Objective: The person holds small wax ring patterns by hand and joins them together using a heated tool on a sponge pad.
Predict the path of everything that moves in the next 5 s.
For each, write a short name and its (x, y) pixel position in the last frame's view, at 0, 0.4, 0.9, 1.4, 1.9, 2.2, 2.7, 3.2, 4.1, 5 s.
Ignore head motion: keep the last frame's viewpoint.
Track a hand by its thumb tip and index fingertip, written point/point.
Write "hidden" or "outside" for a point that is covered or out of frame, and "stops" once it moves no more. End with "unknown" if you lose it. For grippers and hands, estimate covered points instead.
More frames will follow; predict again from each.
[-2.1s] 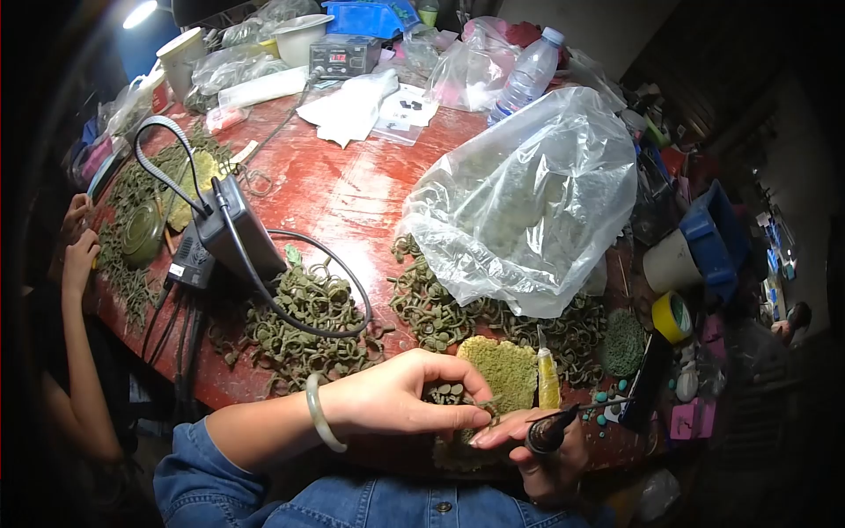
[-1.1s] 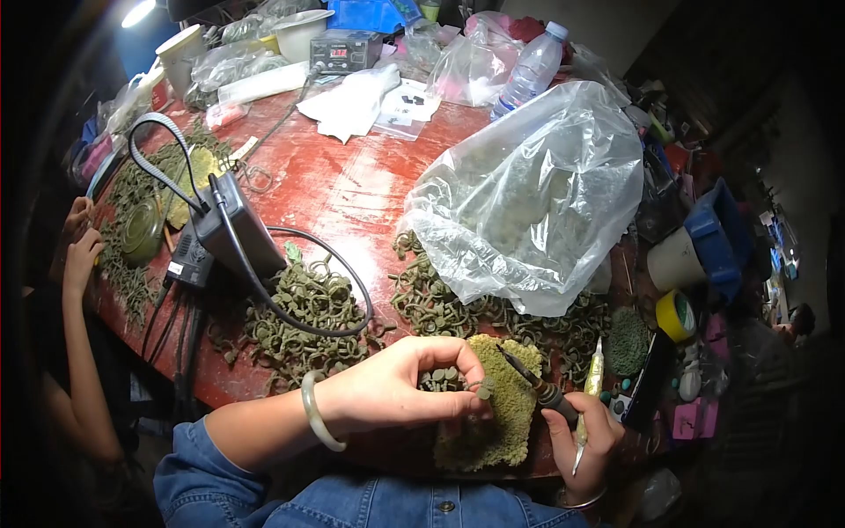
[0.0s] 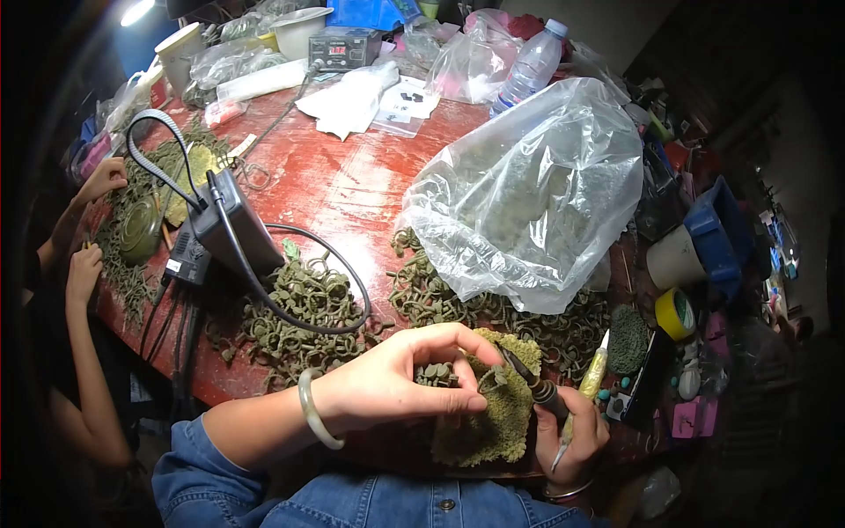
black soldering iron: (543, 391) (564, 389) (560, 388) (585, 388) (578, 388) (572, 386) (561, 388) (553, 387) (578, 391) (564, 392)
yellow-handled craft knife: (590, 383) (605, 387) (602, 385) (615, 389) (610, 389) (607, 386) (601, 384) (595, 382) (608, 388) (601, 385)
left hand: (480, 412)/(494, 369) (479, 410)/(494, 367) (479, 410)/(493, 370) (479, 408)/(496, 364) (481, 406)/(499, 361) (480, 406)/(497, 360) (480, 403)/(495, 362) (478, 394)/(492, 365) stops
right hand: (535, 404)/(556, 387) (546, 402)/(572, 388) (548, 402)/(572, 389) (571, 402)/(591, 391) (561, 400)/(583, 390) (557, 398)/(580, 389) (545, 402)/(571, 391) (541, 403)/(567, 390) (559, 402)/(583, 393) (547, 403)/(573, 393)

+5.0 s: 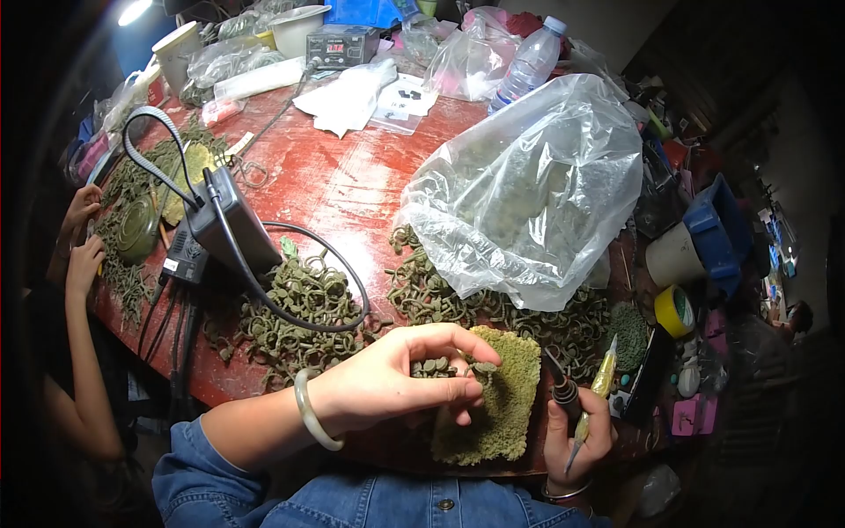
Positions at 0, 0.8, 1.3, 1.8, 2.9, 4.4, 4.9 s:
black soldering iron: (564, 389) (558, 388) (542, 393) (536, 396) (590, 380) (569, 388) (566, 389)
yellow-handled craft knife: (601, 383) (596, 382) (586, 383) (581, 383) (612, 388) (606, 382) (604, 380)
left hand: (478, 391)/(493, 365) (478, 407)/(495, 373) (476, 401)/(490, 377) (475, 410)/(490, 384) (478, 399)/(485, 381) (479, 403)/(491, 370) (477, 408)/(494, 372)
right hand: (547, 401)/(573, 391) (542, 402)/(568, 391) (534, 406)/(557, 392) (527, 410)/(549, 393) (564, 398)/(588, 388) (557, 400)/(578, 390) (552, 399)/(575, 390)

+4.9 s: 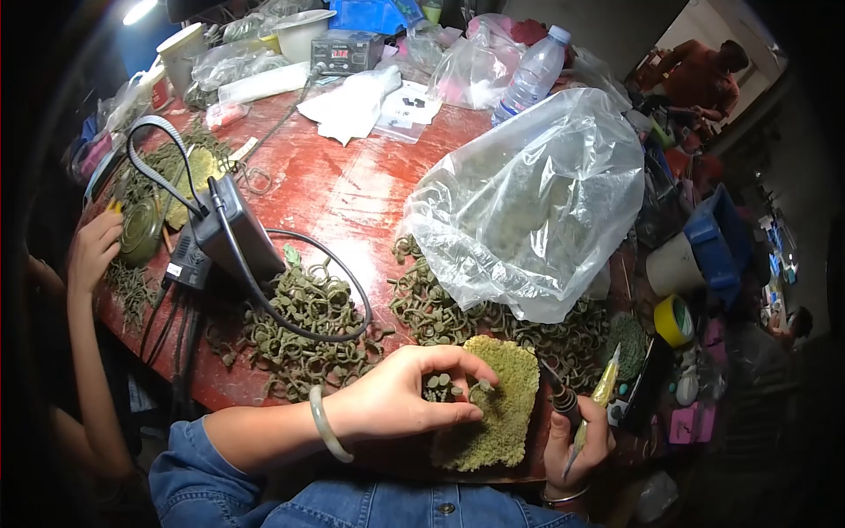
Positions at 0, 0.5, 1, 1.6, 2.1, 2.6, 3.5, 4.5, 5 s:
black soldering iron: (564, 399) (565, 399) (568, 404) (653, 407) (614, 414) (519, 400) (555, 396) (529, 406) (574, 382)
yellow-handled craft knife: (602, 391) (604, 393) (604, 383) (681, 400) (653, 380) (583, 373) (583, 378) (573, 375) (604, 379)
handful of green wax rings: (444, 387) (454, 389) (459, 396) hidden hidden hidden hidden hidden hidden
left hand: (477, 417)/(494, 382) (479, 407)/(499, 380) (470, 412)/(503, 387) (470, 397)/(459, 405) (465, 418)/(458, 400) (479, 448)/(501, 423) (476, 438)/(514, 420) (485, 447)/(495, 428) (328, 385)/(334, 360)
right hand: (550, 409)/(573, 399) (553, 411)/(576, 401) (534, 417)/(565, 404) (634, 403)/(655, 398) (609, 421)/(627, 408) (508, 426)/(542, 402) (524, 423)/(552, 401) (506, 425)/(539, 400) (554, 406)/(578, 397)

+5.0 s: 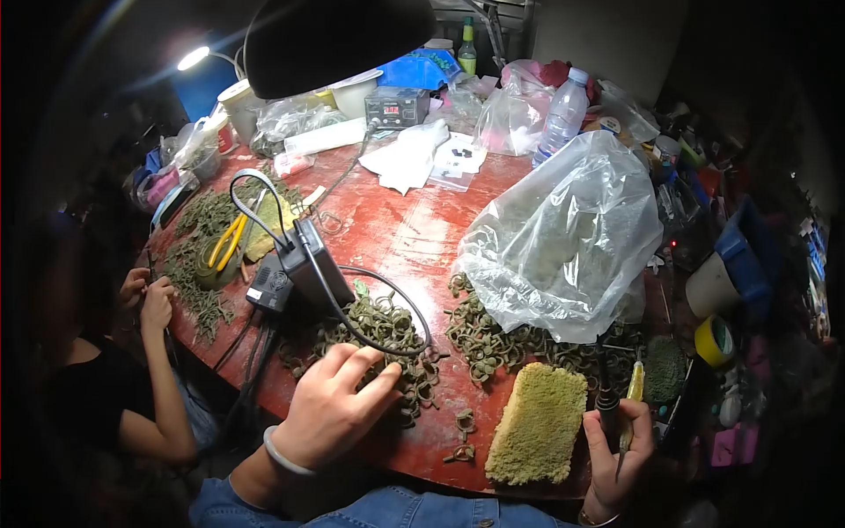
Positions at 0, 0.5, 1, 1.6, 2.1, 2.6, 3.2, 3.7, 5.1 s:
black soldering iron: (606, 397) (594, 406) (596, 402) (614, 436) (584, 428) (586, 424) (580, 425) (585, 424) (593, 419)
yellow-handled craft knife: (634, 393) (623, 408) (627, 404) (655, 427) (628, 417) (631, 419) (628, 419) (631, 419) (644, 412)
small cluster of green wax rings: (463, 436) (466, 437) (522, 374) (527, 386) (524, 390) (526, 392) (524, 393) (533, 381) (529, 390)
left hand: (387, 394)/(395, 371) (456, 458)/(464, 412) (518, 385)/(529, 366) (521, 398)/(530, 376) (523, 410)/(539, 378) (521, 415)/(535, 381) (519, 414)/(532, 385) (524, 400)/(515, 381) (522, 406)/(541, 373)
right hand: (587, 420)/(609, 410) (580, 425)/(602, 414) (583, 421)/(603, 412) (608, 449)/(630, 438) (579, 441)/(596, 424) (580, 438)/(602, 418) (575, 439)/(599, 420) (579, 438)/(602, 421) (591, 432)/(612, 417)

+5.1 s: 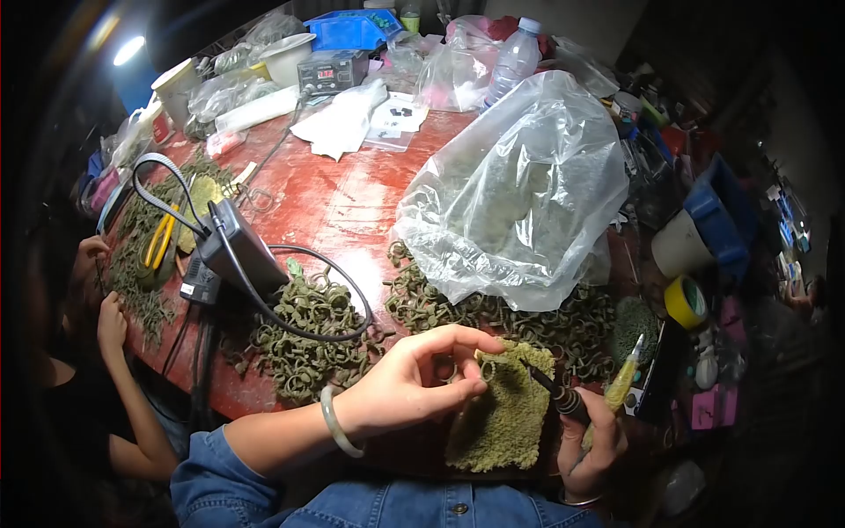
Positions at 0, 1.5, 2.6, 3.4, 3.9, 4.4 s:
black soldering iron: (562, 396) (549, 407) (543, 404) (553, 393) (554, 401) (555, 393)
yellow-handled craft knife: (619, 385) (599, 390) (594, 388) (602, 388) stops
left hand: (479, 389)/(498, 349) (479, 398)/(496, 353) (481, 404)/(498, 364) (478, 397)/(498, 365) (480, 403)/(499, 368) (476, 395)/(488, 364)
right hand: (562, 410)/(584, 393) (545, 421)/(568, 406) (538, 420)/(561, 404) (556, 413)/(578, 400) stops

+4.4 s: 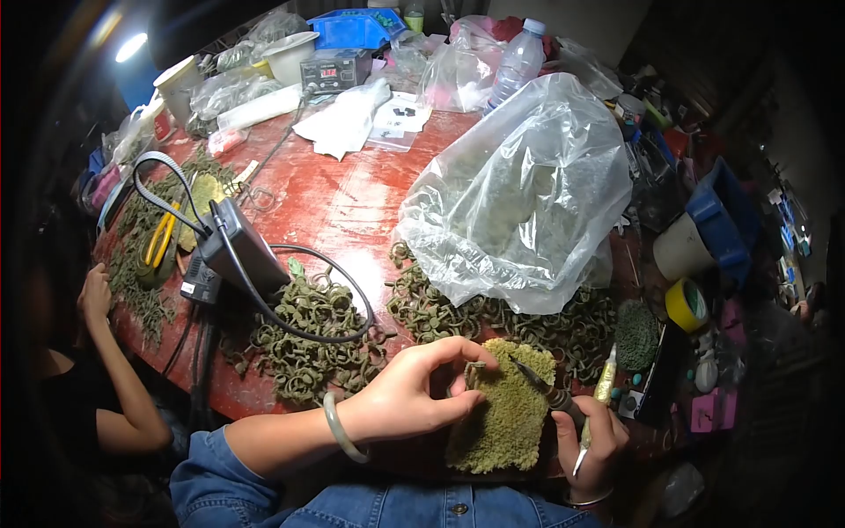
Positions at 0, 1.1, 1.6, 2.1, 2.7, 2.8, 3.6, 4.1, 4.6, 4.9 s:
black soldering iron: (556, 396) hidden (556, 400) (560, 402) (560, 401) (560, 403) (549, 405) (565, 403) (568, 408) (562, 412)
few green wax rings: hidden hidden (473, 339) (480, 352) (485, 350) (489, 351) (486, 354) (482, 362) (483, 370) (483, 375)
left hand: (477, 398)/(490, 366) (450, 353)/(452, 339) (463, 344)/(455, 335) (472, 351)/(460, 344) (479, 372)/(471, 335) (481, 375)/(480, 333) (481, 377)/(492, 332) (483, 392)/(497, 348) (487, 400)/(499, 354) (488, 403)/(501, 358)

